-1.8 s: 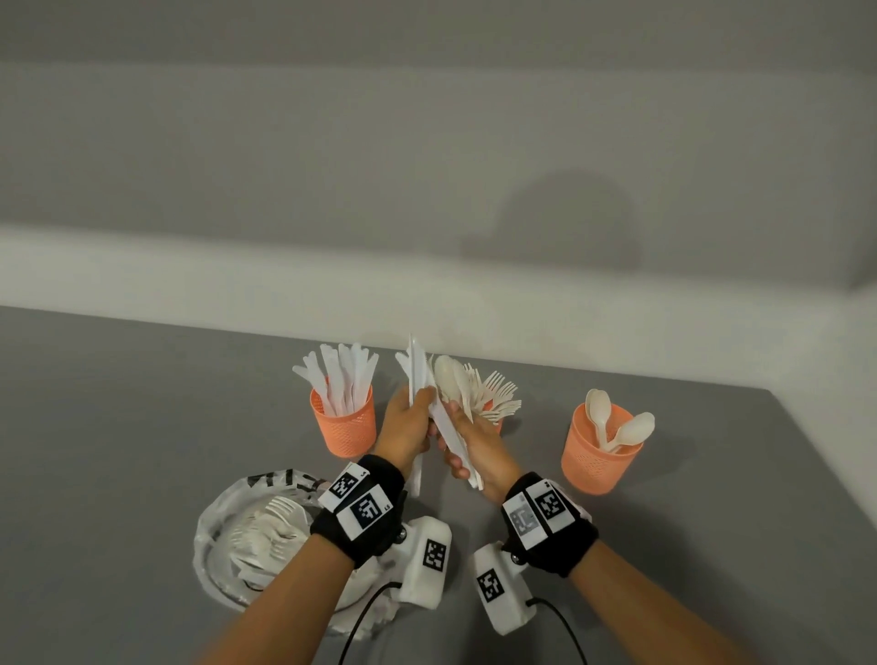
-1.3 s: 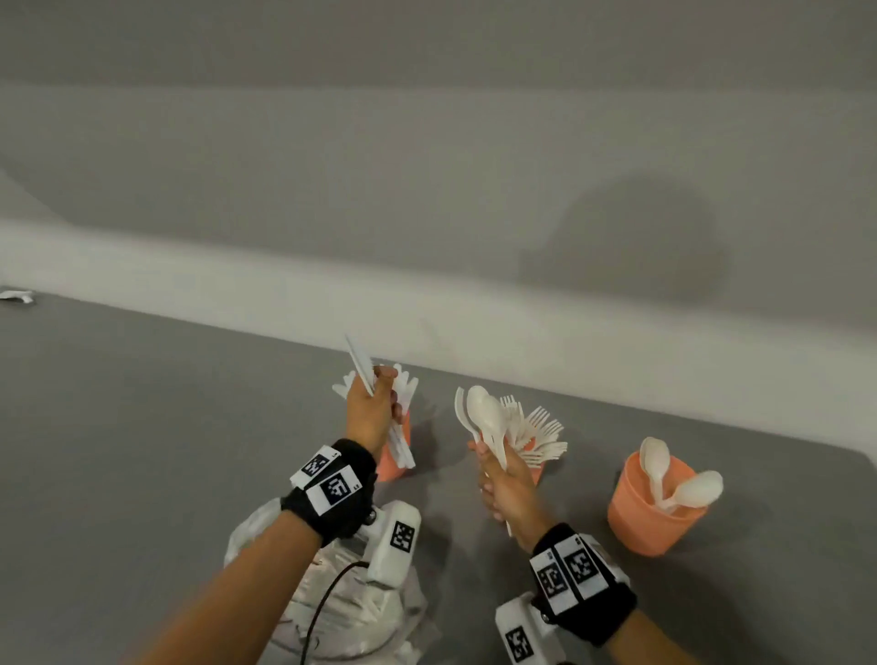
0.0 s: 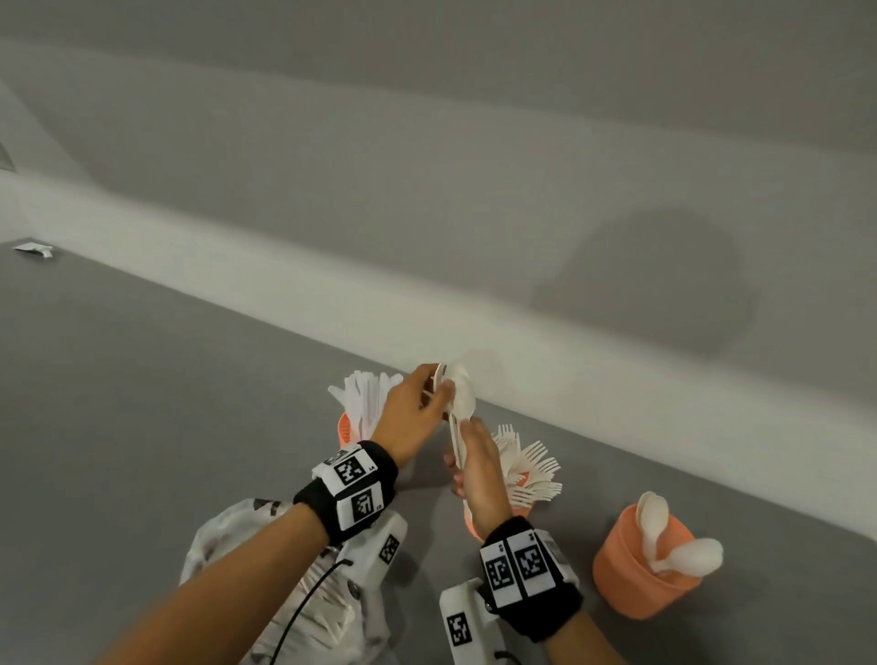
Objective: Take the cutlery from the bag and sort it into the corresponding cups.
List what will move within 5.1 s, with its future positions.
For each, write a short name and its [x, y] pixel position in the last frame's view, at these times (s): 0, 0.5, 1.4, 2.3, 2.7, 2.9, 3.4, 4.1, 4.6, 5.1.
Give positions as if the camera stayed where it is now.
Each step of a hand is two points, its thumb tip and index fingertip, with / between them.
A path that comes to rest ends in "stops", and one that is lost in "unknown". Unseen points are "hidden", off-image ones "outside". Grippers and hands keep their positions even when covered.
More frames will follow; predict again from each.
white plastic spoon: [460, 418] [607, 446] [656, 519] hidden hidden hidden hidden hidden hidden hidden
white plastic fork: [445, 398] [487, 401] [515, 454] hidden hidden hidden hidden hidden hidden hidden
bunch of white plastic cutlery: hidden hidden hidden hidden hidden [290, 567] [282, 569] [286, 563] [290, 565] [297, 550]
left hand: [446, 378]/[452, 376] [475, 359]/[482, 348] [511, 440]/[513, 426] [309, 433]/[310, 411] [250, 527]/[263, 531] [236, 561]/[259, 523] [218, 584]/[248, 532] [225, 562]/[241, 519] [231, 559]/[246, 522] [240, 536]/[251, 508]
right hand: [462, 420]/[444, 421] [604, 458]/[589, 445] [669, 514]/[653, 492] [324, 527]/[315, 520] [280, 607]/[311, 530] [277, 620]/[320, 514] [274, 619]/[296, 556] [274, 618]/[300, 558] [279, 616]/[292, 561] [298, 591]/[312, 580]

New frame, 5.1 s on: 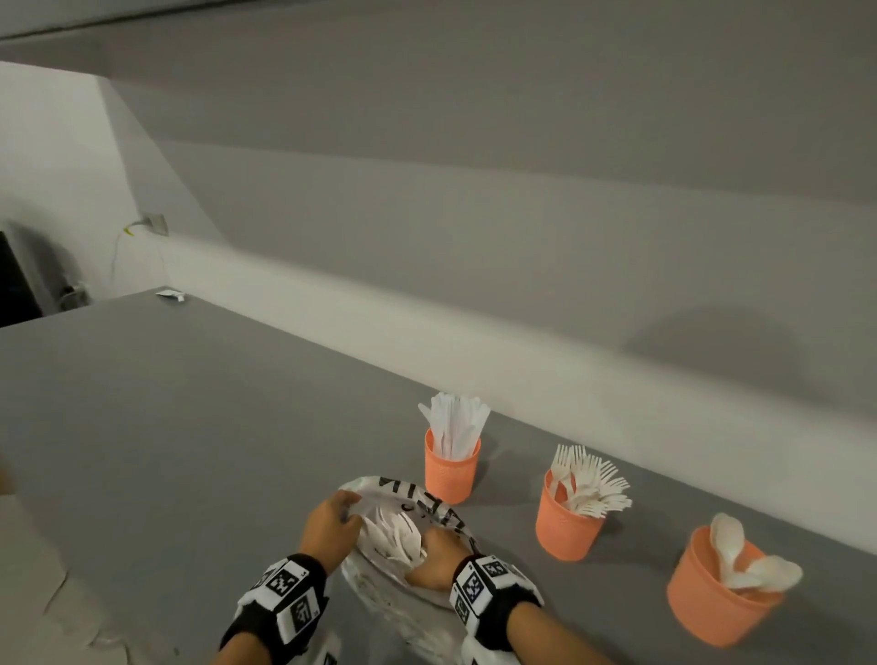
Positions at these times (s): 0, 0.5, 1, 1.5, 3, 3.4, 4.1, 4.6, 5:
bunch of white plastic cutlery: [395, 539] [436, 468] [543, 432] [600, 446] [667, 456] [671, 460] [688, 484] [681, 471] [673, 457]
bunch of white plastic forks: hidden hidden hidden hidden hidden [636, 450] [637, 461] [621, 461] [617, 446]
left hand: [351, 520]/[357, 500] [363, 458]/[377, 463] [504, 451]/[540, 479] [568, 438]/[602, 474] [618, 415]/[599, 413] [680, 461]/[673, 455] [666, 460]/[670, 472] [627, 432]/[646, 455] [629, 426]/[635, 439]
right hand: [397, 573]/[406, 567] [409, 461]/[416, 464] [515, 417]/[527, 408] [571, 439]/[572, 434] [653, 467]/[642, 454] [651, 480]/[658, 464] [662, 492]/[665, 475] [685, 470]/[660, 474] [669, 461]/[653, 471]

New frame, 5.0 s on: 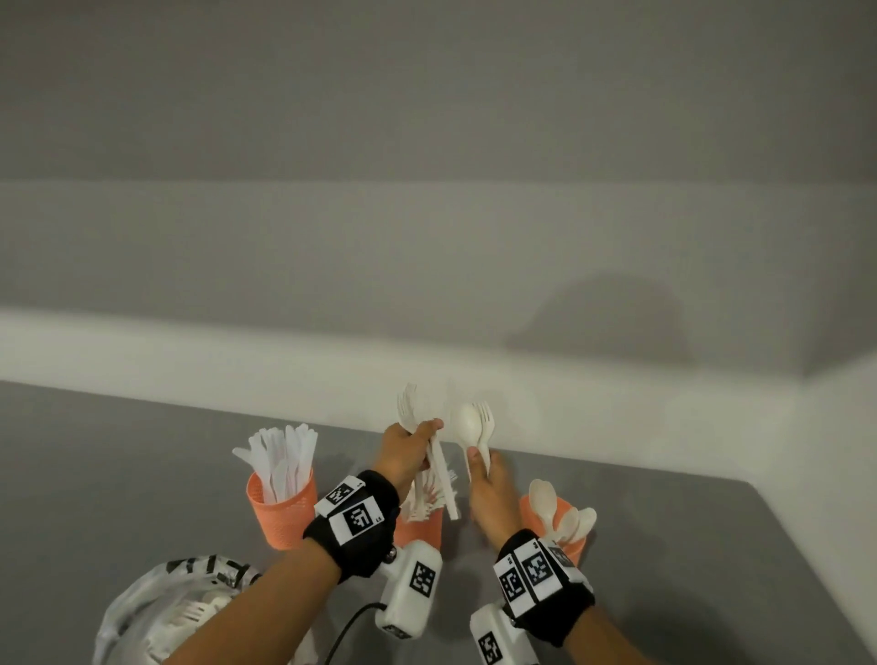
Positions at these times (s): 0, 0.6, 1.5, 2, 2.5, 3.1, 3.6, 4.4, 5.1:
bunch of white plastic cutlery: [478, 439] [485, 446] [467, 455] [482, 452] [476, 448] [478, 459] [485, 454] [498, 456] [515, 449]
bunch of white plastic forks: [425, 443] [376, 423] [435, 448] [424, 416] [433, 428] [426, 433] [400, 444] [435, 446] [429, 449]
left hand: [434, 420]/[440, 431] [395, 412]/[398, 431] [453, 416]/[459, 435] [444, 399]/[450, 406] [450, 410]/[447, 408] [434, 413]/[434, 424] [408, 409]/[411, 410] [473, 405]/[463, 427] [420, 403]/[436, 404]
right hand: [473, 444]/[465, 457] [482, 441]/[469, 452] [465, 440]/[444, 454] [486, 438]/[457, 451] [467, 441]/[453, 452] [477, 442]/[457, 464] [488, 439]/[456, 463] [500, 440]/[473, 456] [520, 447]/[511, 456]

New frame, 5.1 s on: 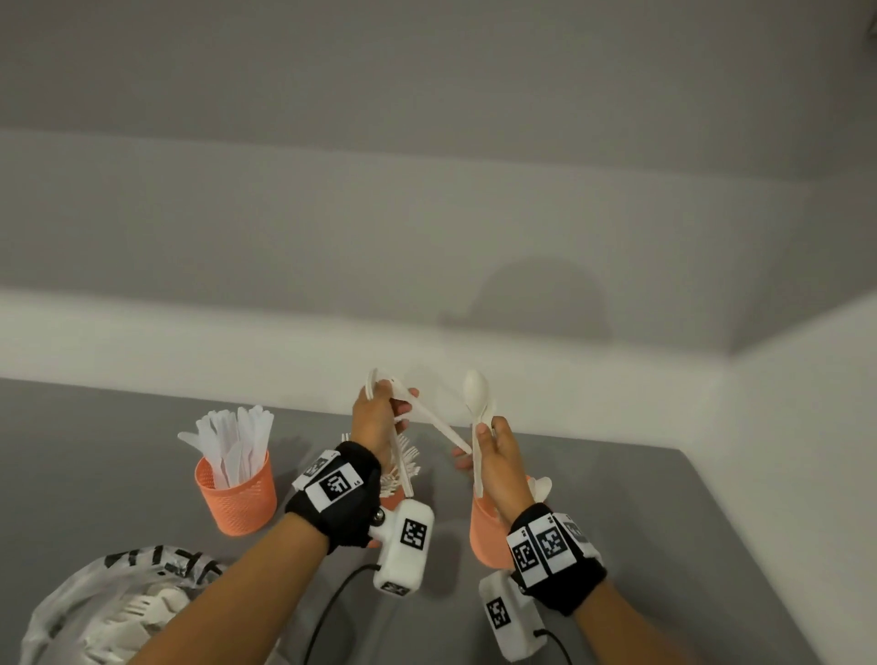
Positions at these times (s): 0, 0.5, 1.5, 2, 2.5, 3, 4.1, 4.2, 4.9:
bunch of white plastic cutlery: [478, 425] [542, 431] hidden hidden hidden hidden hidden hidden hidden
bunch of white plastic forks: [393, 428] [323, 397] hidden hidden hidden hidden hidden hidden hidden
bunch of white plastic cutlery, mostly spoons: hidden hidden hidden hidden hidden [150, 636] [153, 594] [151, 592] [347, 439]
left hand: [383, 382]/[400, 382] [343, 367]/[332, 392] [381, 425]/[374, 416] [354, 425]/[325, 402] [102, 589]/[118, 574] [65, 663]/[108, 605] [66, 618]/[82, 582] [69, 612]/[82, 582] [296, 472]/[341, 499]
right hand: [483, 424]/[474, 432] [517, 422]/[525, 448] [479, 462]/[494, 447] [377, 445]/[383, 417] [162, 632]/[156, 632] outside/[168, 613] [151, 621]/[151, 616] [133, 619]/[137, 604] [328, 428]/[335, 410]

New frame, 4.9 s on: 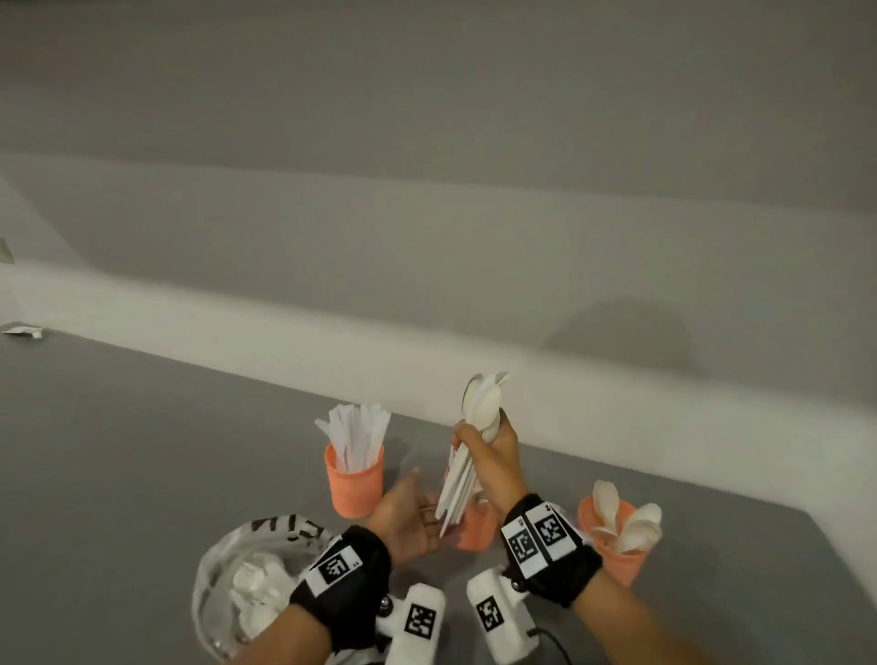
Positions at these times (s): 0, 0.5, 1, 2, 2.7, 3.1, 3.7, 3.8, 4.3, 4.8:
bunch of white plastic cutlery, mostly spoons: [473, 441] [570, 445] [545, 473] [542, 485] [479, 469] [456, 463] [454, 465] [456, 465] [473, 464] [457, 468]
white plastic knife: hidden hidden hidden [501, 433] [356, 368] [343, 414] hidden hidden hidden hidden
white plastic knife: hidden hidden hidden hidden hidden hidden hidden hidden [427, 424] [352, 407]
left hand: [422, 466]/[459, 496] [550, 440]/[571, 483] [579, 456]/[578, 462] [493, 403]/[503, 415] [342, 345]/[336, 311] [341, 399]/[346, 378] [432, 396]/[430, 415] [442, 403]/[436, 430] [389, 363]/[388, 363] [345, 389]/[352, 363]
right hand: [457, 429]/[464, 415] [548, 439]/[546, 444] [516, 486]/[513, 484] [519, 469]/[511, 481] [456, 456]/[448, 461] [432, 452]/[424, 452] [425, 459]/[429, 458] [426, 459]/[432, 458] [450, 447]/[449, 458] [436, 455]/[429, 454]

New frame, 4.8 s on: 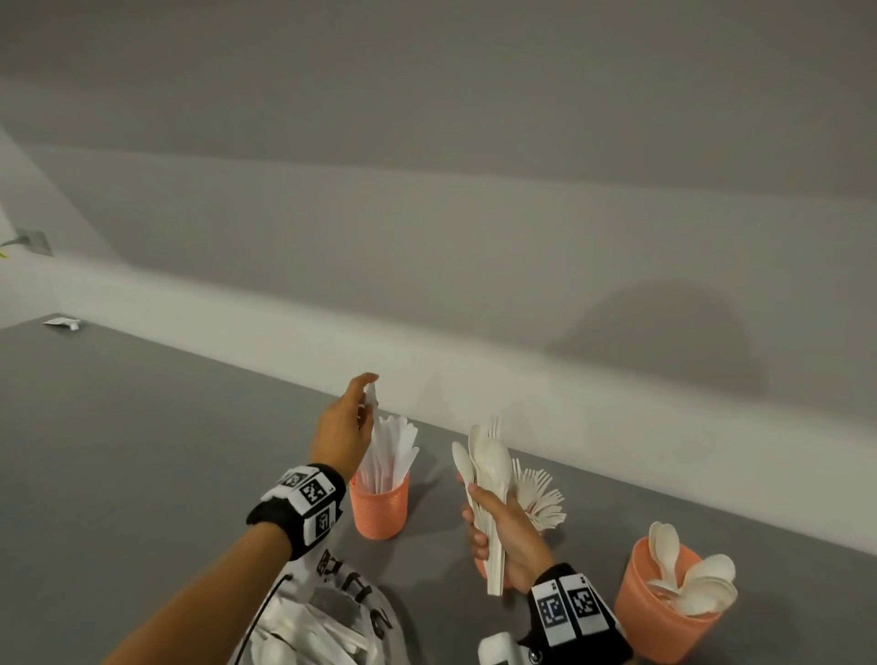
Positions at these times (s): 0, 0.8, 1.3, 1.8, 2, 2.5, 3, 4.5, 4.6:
bunch of white plastic cutlery, mostly spoons: [489, 500] [505, 509] [595, 529] [617, 522] [616, 522] [625, 522] [623, 522] [748, 511] [758, 509]
white plastic fork: hidden [497, 443] [510, 397] [518, 435] [534, 438] [516, 481] hidden hidden hidden
left hand: [367, 405]/[374, 375] [505, 431]/[488, 449] [487, 353]/[486, 337] [515, 398]/[526, 379] [529, 406]/[542, 384] [515, 503]/[523, 505] [579, 452]/[574, 443] [559, 473]/[573, 455] [522, 481]/[536, 462]
right hand: [466, 485]/[458, 481] [477, 497]/[475, 508] [581, 498]/[557, 499] [603, 493]/[587, 502] [603, 492]/[587, 504] [616, 488]/[604, 501] [602, 492]/[589, 493] [702, 474]/[714, 513] [716, 469]/[722, 507]

